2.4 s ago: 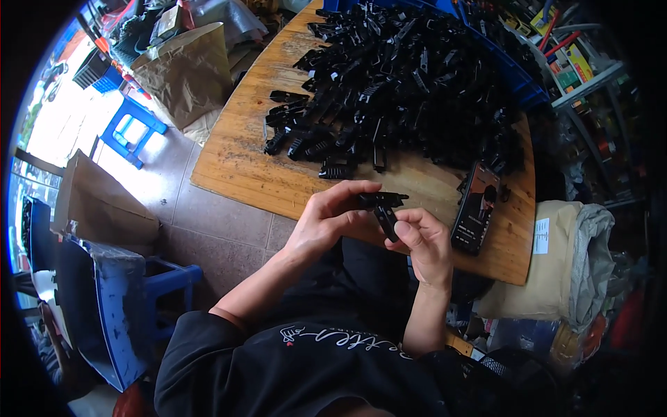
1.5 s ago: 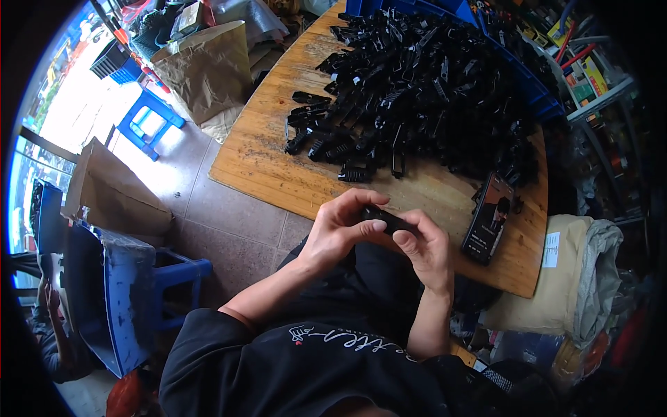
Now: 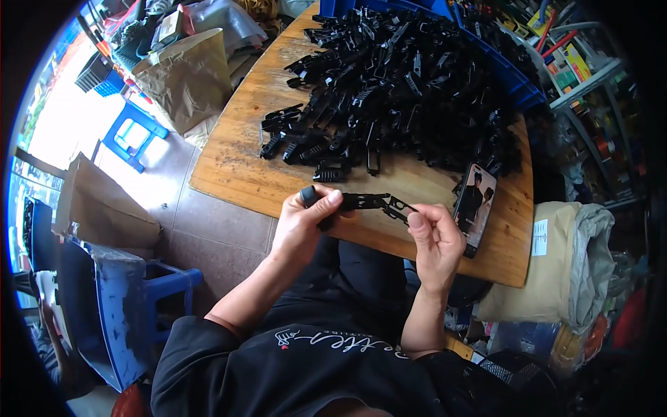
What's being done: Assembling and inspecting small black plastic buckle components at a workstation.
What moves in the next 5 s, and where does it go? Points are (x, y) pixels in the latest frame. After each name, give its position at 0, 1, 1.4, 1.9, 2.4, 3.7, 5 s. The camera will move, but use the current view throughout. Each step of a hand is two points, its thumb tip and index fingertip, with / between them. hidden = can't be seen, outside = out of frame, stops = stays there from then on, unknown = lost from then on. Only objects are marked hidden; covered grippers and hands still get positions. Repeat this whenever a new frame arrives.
black plastic buckle assembly: (316, 205) (301, 204) (324, 211) (313, 208) (257, 164) (332, 207) (329, 199)
black hinged buckle piece: (370, 201) (331, 199) (372, 224) (345, 212) hidden hidden hidden
long black buckle body: hidden hidden hidden hidden (293, 137) (376, 229) (377, 215)
left hand: (336, 191)/(337, 199) (319, 186)/(324, 192) (350, 203)/(351, 214) (333, 199)/(340, 188) (271, 154)/(275, 139) (359, 224)/(358, 206) (353, 214)/(355, 198)
right hand: (409, 216)/(410, 209) (392, 208)/(410, 181) (369, 238)/(389, 221) (351, 233)/(355, 214) (317, 135)/(321, 129) (514, 178)/(518, 178) (520, 206)/(520, 205)

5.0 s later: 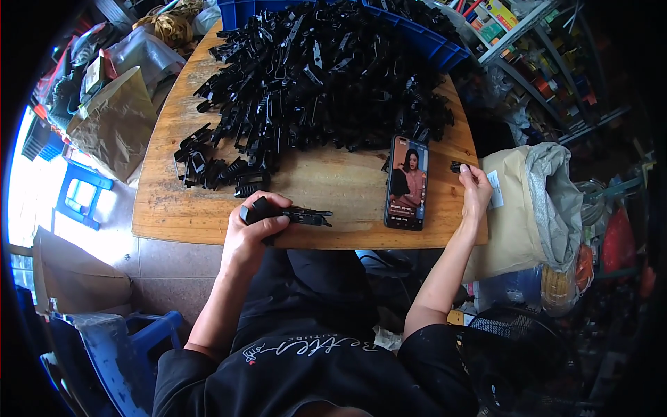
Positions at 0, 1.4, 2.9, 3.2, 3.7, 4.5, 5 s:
black plastic buckle assembly: (256, 213) (245, 209) (187, 229) (181, 227) (252, 220) (259, 231) (235, 226)
long black buckle body: (307, 216) (290, 188) (223, 203) (218, 190) (301, 214) (300, 230) (277, 227)
small black clip insert: (457, 167) (319, 197) (352, 167) stops
ribbed black buckle cover: (251, 187) (251, 187) (251, 187) (260, 193) (344, 203) (319, 233) hidden
left hand: (283, 221)/(282, 204) (272, 206)/(269, 187) (212, 224)/(207, 202) (201, 220)/(196, 199) (281, 227)/(283, 206) (291, 240)/(295, 218) (273, 227)/(257, 203)
right hand: (465, 166)/(466, 165) (334, 196)/(332, 187) (318, 192)/(317, 178) (270, 196)/(271, 185) (327, 225)/(362, 180) (301, 249)/(321, 218) (298, 244)/(287, 214)

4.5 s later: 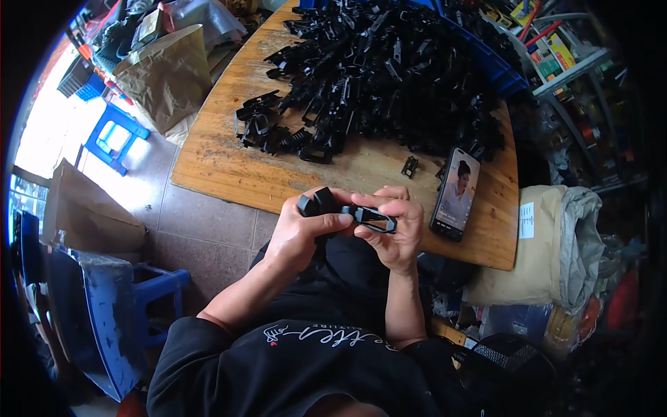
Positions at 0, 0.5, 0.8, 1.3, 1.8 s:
black plastic buckle assembly: (314, 205) (291, 195) (287, 178) outside hidden
long black buckle body: (356, 214) (335, 205) (329, 189) hidden hidden
small black clip insert: (411, 167) (411, 167) (411, 167) (392, 161) (391, 165)
left hand: (346, 221)/(351, 201) (331, 204)/(318, 178) (313, 178)/(309, 162) outside (265, 100)/(258, 94)
right hand: (353, 232)/(381, 207) (355, 226)/(346, 195) (338, 206)/(342, 184) (388, 178)/(389, 167) (393, 176)/(399, 164)

